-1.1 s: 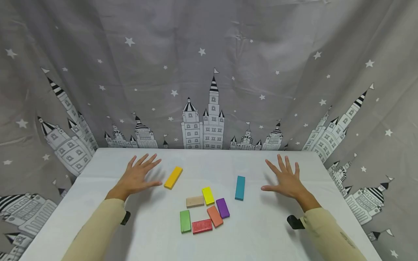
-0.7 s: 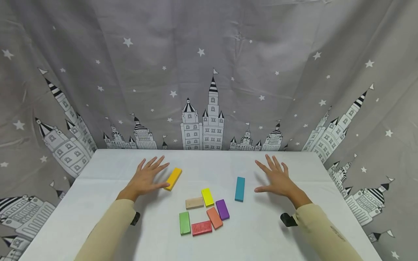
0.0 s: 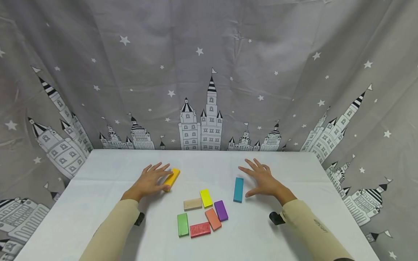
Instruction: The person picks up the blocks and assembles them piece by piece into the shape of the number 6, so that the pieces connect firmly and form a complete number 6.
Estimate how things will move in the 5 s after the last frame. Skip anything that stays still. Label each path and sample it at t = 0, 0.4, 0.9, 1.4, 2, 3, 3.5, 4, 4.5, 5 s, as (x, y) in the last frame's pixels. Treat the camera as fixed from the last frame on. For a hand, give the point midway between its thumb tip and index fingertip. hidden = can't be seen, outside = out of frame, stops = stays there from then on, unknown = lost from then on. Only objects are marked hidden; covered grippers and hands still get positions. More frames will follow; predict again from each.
teal block: (238, 190) (238, 190) (238, 190) (238, 190) (234, 190) (207, 175) (196, 168) (187, 165) stops
right hand: (234, 181) (229, 187) (228, 192) (229, 193) (226, 189) (201, 175) (191, 168) (183, 165) stops

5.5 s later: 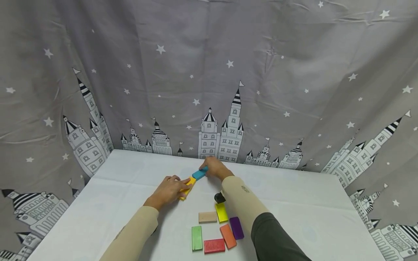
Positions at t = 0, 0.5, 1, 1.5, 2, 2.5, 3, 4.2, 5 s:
bright yellow block: (221, 212) (221, 212) (221, 212) (221, 212) (222, 213) (222, 212) (223, 211) (213, 203) (199, 203)
right hand: (195, 173) (200, 174) (203, 187) (207, 205) (208, 211) (208, 213) (210, 213) (200, 205) (188, 207)

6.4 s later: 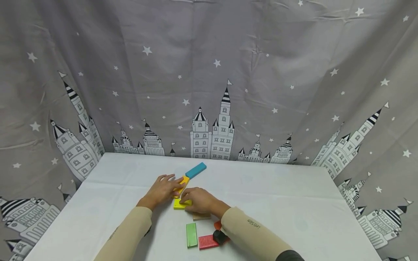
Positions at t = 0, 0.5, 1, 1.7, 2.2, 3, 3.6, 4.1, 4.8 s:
natural wood block: (202, 216) (202, 216) (202, 216) (202, 216) (201, 215) (201, 212) (202, 206) stops
right hand: (175, 205) (175, 204) (174, 204) (182, 209) (187, 219) (191, 218) (191, 210) (190, 207) (189, 207)

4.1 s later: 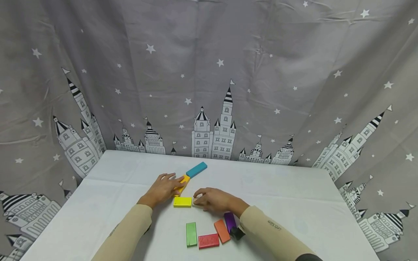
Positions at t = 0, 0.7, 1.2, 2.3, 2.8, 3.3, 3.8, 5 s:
purple block: (231, 223) (231, 223) (231, 223) (231, 223) (231, 223) (231, 223) (231, 223) (218, 212)
right hand: (190, 206) (189, 206) (189, 206) (202, 209) (217, 222) (220, 230) (221, 229) (208, 217)

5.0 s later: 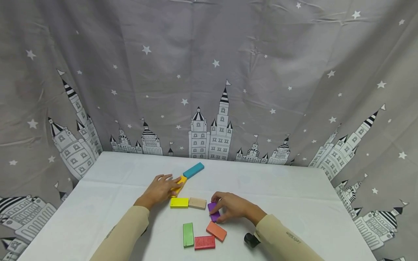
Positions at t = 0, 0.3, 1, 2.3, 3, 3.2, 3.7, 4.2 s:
coral orange block: (216, 231) (216, 231) (216, 231) (216, 231) (211, 232) (207, 232) (203, 231) (202, 230)
right hand: (205, 218) (203, 219) (201, 219) (211, 232) (204, 237) (200, 236) (197, 233) (196, 234)

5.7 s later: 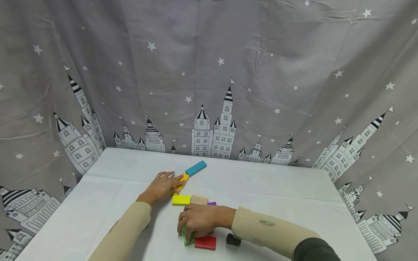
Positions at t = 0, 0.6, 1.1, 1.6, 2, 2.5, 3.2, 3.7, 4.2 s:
green block: (187, 234) (182, 235) (175, 236) (174, 235) (175, 233) (180, 227) (182, 227) stops
right hand: (182, 239) (174, 241) (165, 240) (165, 240) (168, 238) (169, 232) (171, 231) stops

